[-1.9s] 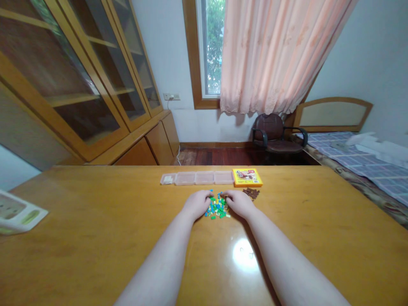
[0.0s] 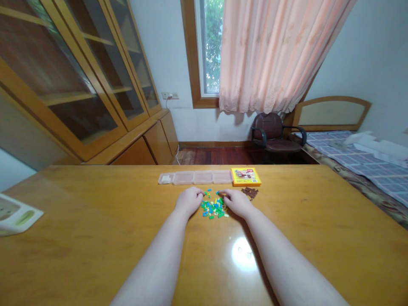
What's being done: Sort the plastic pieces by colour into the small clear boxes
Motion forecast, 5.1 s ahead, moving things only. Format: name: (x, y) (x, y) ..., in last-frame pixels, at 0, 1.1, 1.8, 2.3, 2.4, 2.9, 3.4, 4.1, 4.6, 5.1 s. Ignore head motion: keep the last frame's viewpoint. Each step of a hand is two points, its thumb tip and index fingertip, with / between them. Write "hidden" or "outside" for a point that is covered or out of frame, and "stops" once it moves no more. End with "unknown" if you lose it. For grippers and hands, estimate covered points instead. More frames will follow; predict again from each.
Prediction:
left hand: (201, 194)/(204, 195) (203, 198)/(210, 194) (204, 198)/(210, 199) (201, 196)/(204, 199) (201, 195)/(205, 197) (201, 196)/(206, 193) (203, 197)/(209, 194) (205, 198)/(213, 194) (207, 203)/(217, 201) (205, 200)/(213, 199)

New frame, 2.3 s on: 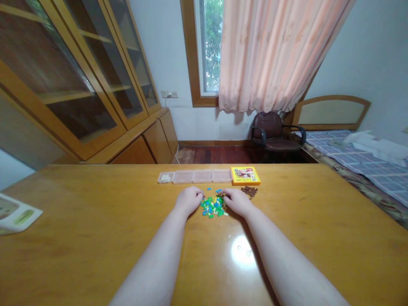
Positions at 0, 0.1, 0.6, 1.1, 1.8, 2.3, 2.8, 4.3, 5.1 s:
left hand: (201, 195)/(204, 197) (201, 194)/(204, 196) (201, 195)/(206, 192) (203, 196)/(208, 193) (204, 197)/(212, 193) (207, 201)/(216, 200) (204, 199)/(212, 198) (208, 202)/(216, 202) (211, 201)/(217, 201)

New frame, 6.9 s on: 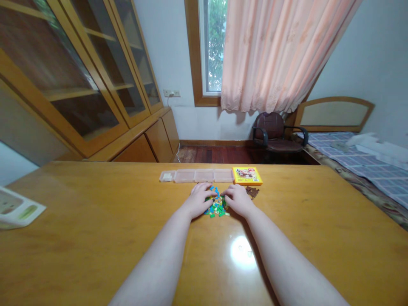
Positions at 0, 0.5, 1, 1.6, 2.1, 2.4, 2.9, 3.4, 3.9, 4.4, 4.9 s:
left hand: (212, 201)/(218, 196) (212, 200)/(217, 198) (207, 194)/(212, 192) (206, 195)/(212, 197) (203, 195)/(208, 200) (205, 196)/(213, 198) (203, 195)/(210, 197) (203, 195)/(209, 197) (206, 197)/(214, 197) (205, 196)/(213, 195) (209, 200)/(217, 202)

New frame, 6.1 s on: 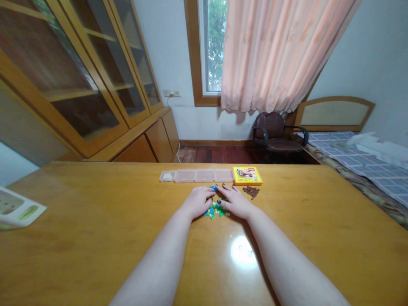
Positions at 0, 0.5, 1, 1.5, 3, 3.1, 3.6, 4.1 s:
right hand: (220, 203)/(215, 187) (225, 195)/(220, 187) (224, 196)/(222, 199) (223, 195)/(225, 201) (224, 191)/(225, 198) (225, 190)/(225, 198) (222, 194)/(224, 201) (221, 197)/(222, 203)

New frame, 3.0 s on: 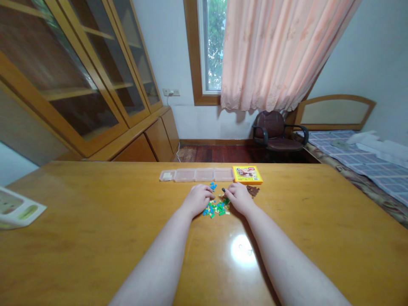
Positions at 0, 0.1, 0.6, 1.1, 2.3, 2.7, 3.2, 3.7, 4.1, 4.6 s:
right hand: (224, 190)/(225, 198) (225, 190)/(226, 197) (222, 193)/(224, 201) (221, 196)/(222, 202) (221, 197)/(223, 203) (222, 193)/(225, 200) (220, 199)/(219, 200) (219, 201)/(216, 201) (223, 193)/(226, 199) (223, 191)/(226, 198)

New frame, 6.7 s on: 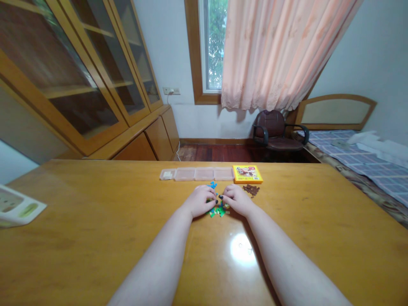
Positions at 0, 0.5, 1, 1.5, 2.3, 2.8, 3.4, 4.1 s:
left hand: (215, 201)/(218, 204) (215, 200)/(217, 204) (215, 199)/(218, 200) (215, 200)/(217, 201) (211, 200)/(218, 199) (212, 203)/(220, 203) (211, 198)/(217, 195) (212, 201)/(220, 195)

